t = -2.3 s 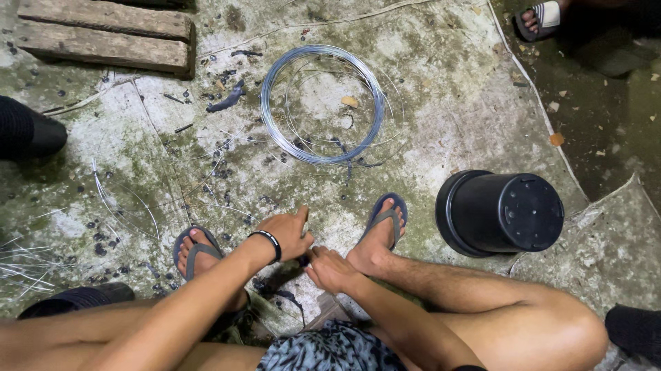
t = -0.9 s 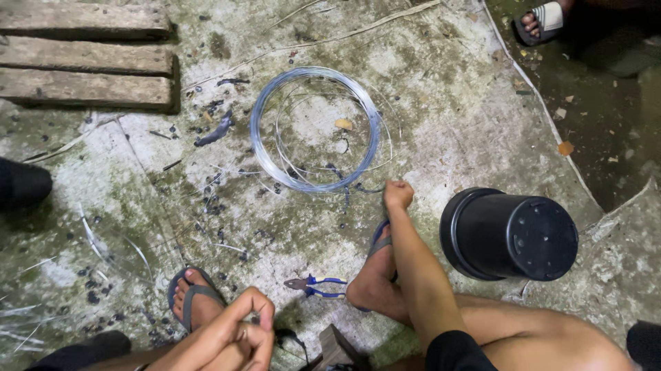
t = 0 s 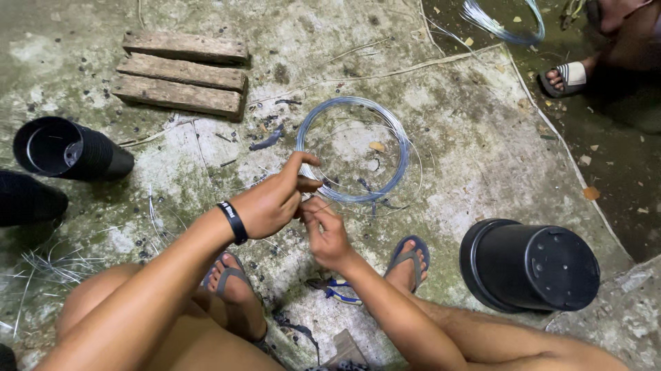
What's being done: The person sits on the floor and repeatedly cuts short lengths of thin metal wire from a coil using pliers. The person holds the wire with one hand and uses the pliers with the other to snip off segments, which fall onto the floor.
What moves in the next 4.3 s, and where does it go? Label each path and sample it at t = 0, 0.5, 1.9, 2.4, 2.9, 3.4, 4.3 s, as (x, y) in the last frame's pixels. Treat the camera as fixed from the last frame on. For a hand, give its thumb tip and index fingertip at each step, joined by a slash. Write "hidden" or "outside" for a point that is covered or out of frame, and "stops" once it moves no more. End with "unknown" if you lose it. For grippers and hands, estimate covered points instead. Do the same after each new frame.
thin lengths of metal wire: (318, 183) (311, 205) (309, 190) (318, 195) (318, 194) (322, 200) (327, 201)
left hand: (295, 189)/(316, 165) (308, 187)/(327, 163) (303, 187)/(308, 188) (309, 194)/(315, 196) (310, 194)/(314, 197) (318, 205)/(319, 209) (319, 204)/(319, 210)
right hand: (306, 215)/(297, 214) (280, 232)/(274, 229) (298, 212)/(295, 196) (335, 192)/(332, 172) (330, 193)/(323, 181) (328, 195)/(328, 192) (340, 192)/(335, 192)

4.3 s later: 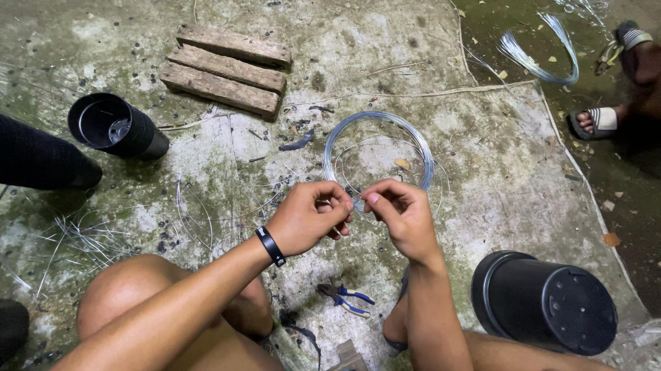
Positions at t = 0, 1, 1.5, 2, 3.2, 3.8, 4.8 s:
thin lengths of metal wire: (357, 203) (376, 193) (386, 172) (378, 164) (359, 149) (355, 146) (347, 137)
left hand: (350, 206)/(349, 211) (358, 215)/(359, 208) (359, 208)/(359, 201) (354, 195)/(357, 188) (344, 176)/(345, 171) (343, 174)/(344, 172) (342, 163)/(344, 161)
right hand: (371, 197)/(365, 196) (403, 161)/(401, 167) (426, 121)/(424, 127) (431, 120)/(411, 126) (325, 209)/(326, 208) (326, 214)/(329, 213) (333, 207)/(331, 206)

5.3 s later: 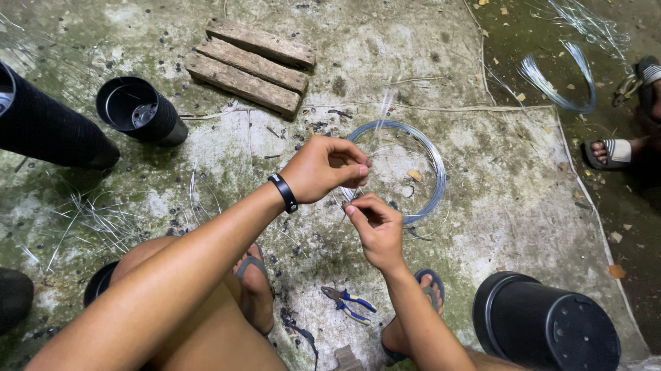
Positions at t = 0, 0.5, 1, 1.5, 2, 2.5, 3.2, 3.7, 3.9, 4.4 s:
thin lengths of metal wire: (372, 149) (394, 175) (391, 186) (382, 159) (382, 156) (379, 188) (404, 181) stops
left hand: (364, 170)/(366, 167) (365, 199)/(370, 191) (367, 205)/(373, 199) (366, 183)/(368, 177) (366, 182)/(368, 176) (370, 184)/(370, 181) (386, 188)/(389, 183) (383, 187)/(384, 180) stops
right hand: (349, 209)/(347, 208) (380, 194)/(376, 194) (401, 180)/(397, 178) (370, 199)/(366, 196) (358, 203)/(358, 202) (387, 189)/(387, 189) (423, 185)/(418, 185) stops

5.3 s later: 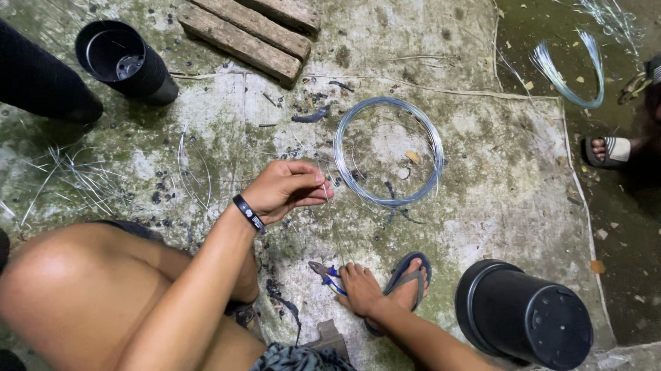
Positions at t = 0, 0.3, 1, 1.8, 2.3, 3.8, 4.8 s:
blue-handled pliers: (330, 276) (330, 272) (395, 204) (377, 217) (372, 213) (366, 211) (365, 208)
thin lengths of metal wire: (324, 188) (322, 195) (346, 231) (352, 231) (352, 232) (351, 233) (346, 226)
left hand: (318, 176)/(321, 180) (313, 183)/(318, 186) (339, 214)/(344, 203) (349, 223)/(356, 194) (348, 224)/(356, 196) (349, 224)/(357, 195) (345, 217)/(351, 191)
right hand: (339, 299)/(344, 273) (339, 291)/(343, 267) (407, 217)/(413, 218) (398, 230)/(406, 225) (388, 229)/(399, 223) (382, 228)/(391, 222) (378, 227)/(384, 215)

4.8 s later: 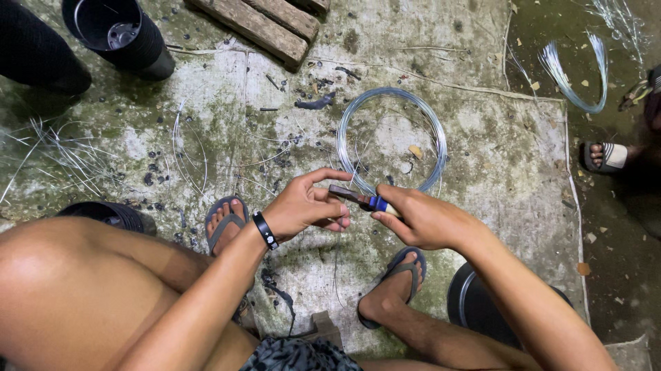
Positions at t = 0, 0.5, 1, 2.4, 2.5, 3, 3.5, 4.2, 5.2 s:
blue-handled pliers: (369, 201) (392, 165) (422, 122) (370, 202) (368, 200) (369, 205) (374, 221) (369, 253) (369, 253)
thin lengths of metal wire: (342, 214) (336, 210) (314, 204) (350, 182) (347, 181) (342, 185) (328, 183) (309, 171) (339, 188)
left hand: (342, 206)/(350, 178) (336, 209)/(344, 183) (315, 208)/(320, 199) (353, 172)/(358, 179) (350, 173)/(355, 182) (341, 178)/(346, 185) (325, 178)/(330, 189) (306, 161)/(313, 169) (324, 188)/(327, 190)
right hand: (376, 218)/(382, 207) (391, 185)/(398, 180) (417, 143)/(414, 135) (365, 211)/(373, 199) (363, 211)/(373, 199) (359, 218)/(370, 207) (371, 233)/(375, 233) (321, 227)/(310, 223) (370, 187)/(362, 182)

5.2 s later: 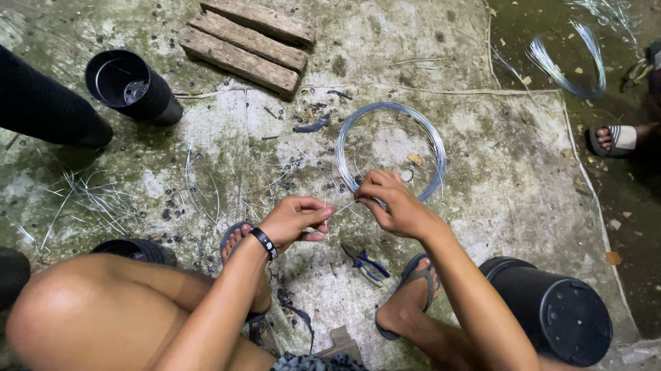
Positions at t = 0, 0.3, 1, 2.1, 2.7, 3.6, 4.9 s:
thin lengths of metal wire: (341, 209) (340, 213) (353, 219) (350, 224) (348, 220) stops
left hand: (327, 211)/(331, 213) (338, 225)/(337, 231) (350, 222)/(351, 227) (350, 225)/(352, 229) (348, 220)/(354, 224) (345, 216)/(351, 220) (342, 215)/(348, 219)
right hand: (369, 204)/(360, 200) (357, 200)/(353, 198) (361, 199)/(357, 196) (350, 210)/(350, 199) (350, 208)/(352, 198) (350, 242)/(343, 204) (352, 236)/(353, 204)

